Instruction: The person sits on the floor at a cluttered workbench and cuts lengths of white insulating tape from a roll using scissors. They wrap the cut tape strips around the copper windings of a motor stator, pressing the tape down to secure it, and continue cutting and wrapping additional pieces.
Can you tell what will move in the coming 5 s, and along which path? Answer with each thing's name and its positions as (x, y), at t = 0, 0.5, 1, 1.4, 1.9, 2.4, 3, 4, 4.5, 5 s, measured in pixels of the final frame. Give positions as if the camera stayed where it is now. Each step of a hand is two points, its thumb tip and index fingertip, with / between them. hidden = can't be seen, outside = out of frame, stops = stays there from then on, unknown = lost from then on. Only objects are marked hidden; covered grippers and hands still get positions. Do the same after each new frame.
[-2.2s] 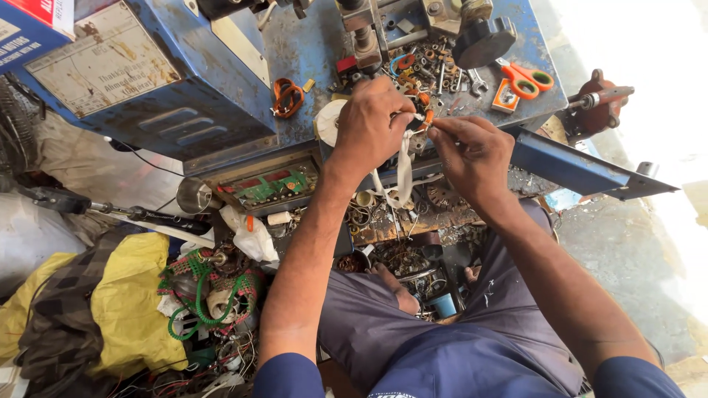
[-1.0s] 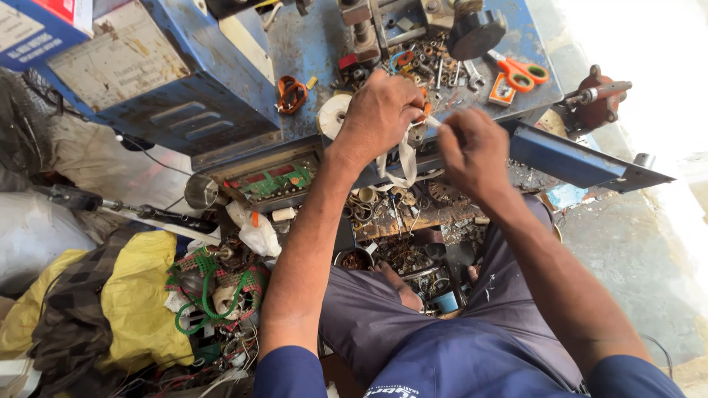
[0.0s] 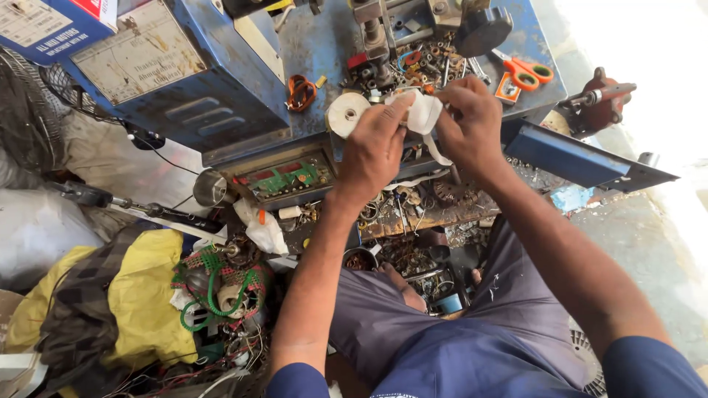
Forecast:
white cloth tape strip: (424, 115) (429, 114) (481, 156) (454, 210) (439, 150) (432, 198) (384, 185) (400, 186) (405, 193) (400, 189)
motor stator with copper windings: (412, 95) (412, 95) (396, 114) (410, 112) (415, 103) (393, 114) stops
left hand: (399, 125)/(398, 86) (413, 125)/(391, 81) (411, 127)/(391, 82) (416, 130)/(408, 88) (419, 146)/(416, 125) (390, 202)/(384, 174) (352, 185)/(350, 186) (384, 186)/(383, 181) (379, 208)/(380, 203) (386, 202)/(385, 197)
right hand: (437, 109)/(438, 102) (447, 135)/(453, 120) (618, 251)/(626, 243) (442, 171)/(458, 146) (442, 156)/(443, 163) (513, 235)/(493, 208) (429, 184)/(425, 184) (434, 141)/(441, 138) (427, 134)/(427, 129) (411, 165)/(412, 164)

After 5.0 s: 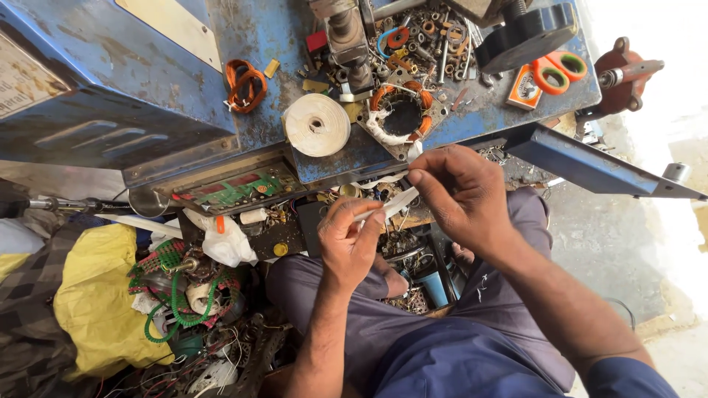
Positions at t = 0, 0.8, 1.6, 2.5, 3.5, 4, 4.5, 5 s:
white cloth tape strip: (400, 200) (384, 172) (390, 167) (383, 176) (386, 166) (387, 171) (388, 164) (392, 160)
left hand: (381, 212)/(380, 204) (396, 170)/(383, 169) (399, 175)/(386, 167) (397, 189)/(386, 185) (398, 186)/(386, 183) (398, 188)/(386, 183) (397, 169)/(385, 160) (397, 161)/(386, 156)
right hand: (416, 175)/(418, 171) (420, 150)/(426, 122) (410, 151)/(416, 131) (413, 150)/(419, 140) (411, 135)/(413, 126) (413, 136)/(410, 134) (433, 131)/(441, 123) (432, 132)/(441, 124)

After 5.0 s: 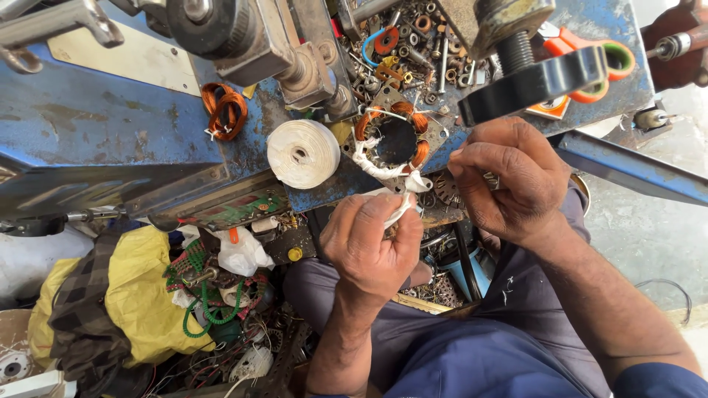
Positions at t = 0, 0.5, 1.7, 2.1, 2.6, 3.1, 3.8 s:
white cloth tape strip: (405, 199) (416, 203) (396, 229) (424, 246) (445, 252) (408, 230) (394, 191)
motor stator with copper windings: (392, 142) (392, 142) (394, 133) (417, 132) stops
left hand: (411, 197)/(398, 197) (404, 215)/(394, 213) (374, 243)/(358, 243) (383, 266)/(385, 249) (443, 299)/(449, 280) (373, 178)/(371, 176) (384, 135)/(383, 128)
right hand: (454, 158)/(463, 153) (459, 153)/(468, 140) (417, 112)/(421, 103) (457, 245)/(460, 213) (457, 285)/(461, 292) (440, 192)/(460, 175) (444, 157)/(438, 159)

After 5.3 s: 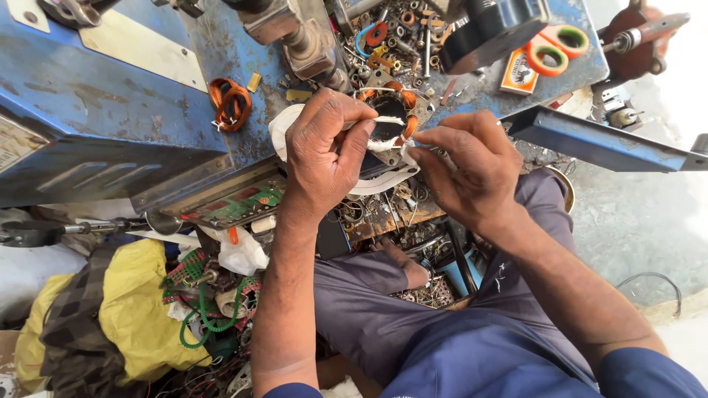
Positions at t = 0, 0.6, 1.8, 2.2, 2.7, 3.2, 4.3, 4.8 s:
white cloth tape strip: (387, 180) (386, 180) (386, 211) (394, 189) (397, 167) (415, 159) (427, 117) (410, 142)
left hand: (369, 119)/(369, 114) (370, 120)/(369, 116) (383, 127)/(381, 123) (400, 122)/(400, 122) (422, 197)/(424, 187) (413, 182)/(414, 179) (353, 155)/(359, 127) (396, 249)/(384, 195)
right hand: (418, 146)/(426, 133) (429, 148)/(436, 141) (427, 195)/(429, 189) (443, 160)/(445, 149) (437, 199)/(440, 192) (439, 182)/(435, 184) (563, 170)/(565, 163) (434, 207)/(432, 189)

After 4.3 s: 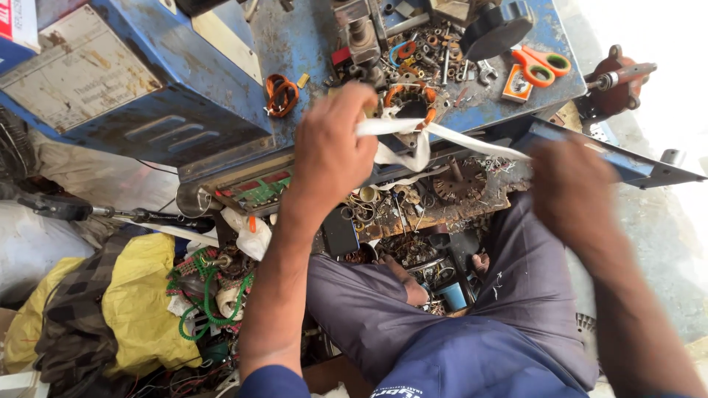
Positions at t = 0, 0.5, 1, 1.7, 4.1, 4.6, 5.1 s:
white cloth tape strip: (426, 133) (414, 162) (391, 136) (392, 139) (424, 159) stops
orange-handled scissors: (538, 63) (538, 63) (538, 63) (538, 63) hidden (546, 58) (550, 195)
left hand: (369, 127)/(377, 102) (400, 191)/(392, 153) (428, 169)/(409, 143) (409, 167)/(406, 153) (415, 243)/(414, 238) (371, 186)/(367, 175) (485, 20)/(478, 32)
right hand: (534, 162)/(536, 155) (430, 176)/(430, 155) (435, 155)/(430, 142) (462, 149)/(460, 147) unknown

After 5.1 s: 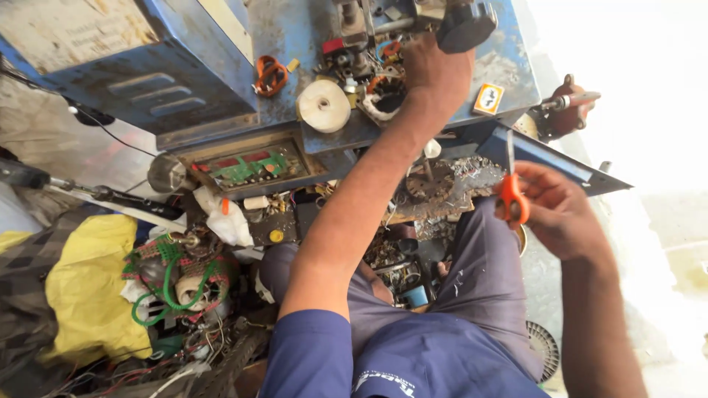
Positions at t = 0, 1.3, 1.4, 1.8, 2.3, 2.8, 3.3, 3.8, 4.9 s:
orange-handled scissors: (512, 190) (404, 223) (402, 227) (411, 236) (406, 225) (397, 230) (390, 217) (511, 64) (491, 67)
thin white stick: hidden (399, 180) (408, 179) (384, 185) (390, 186) (372, 127) (356, 78) (343, 38) (365, 186)
left hand: (462, 39)/(456, 50) (381, 191)/(379, 185) (380, 192)/(378, 188) (334, 177)/(337, 181) (350, 192)/(348, 178) (372, 196)/(372, 193) (365, 169)/(374, 175) (346, 37)/(343, 34) (362, 186)/(366, 180)
right hand: (519, 198)/(513, 164) (410, 256)/(387, 218) (408, 258)/(385, 216) (424, 272)/(394, 233) (408, 254)/(392, 214) (400, 255)/(383, 220) (394, 243)/(382, 209) (525, 68)/(533, 64) (454, 123)/(455, 110)

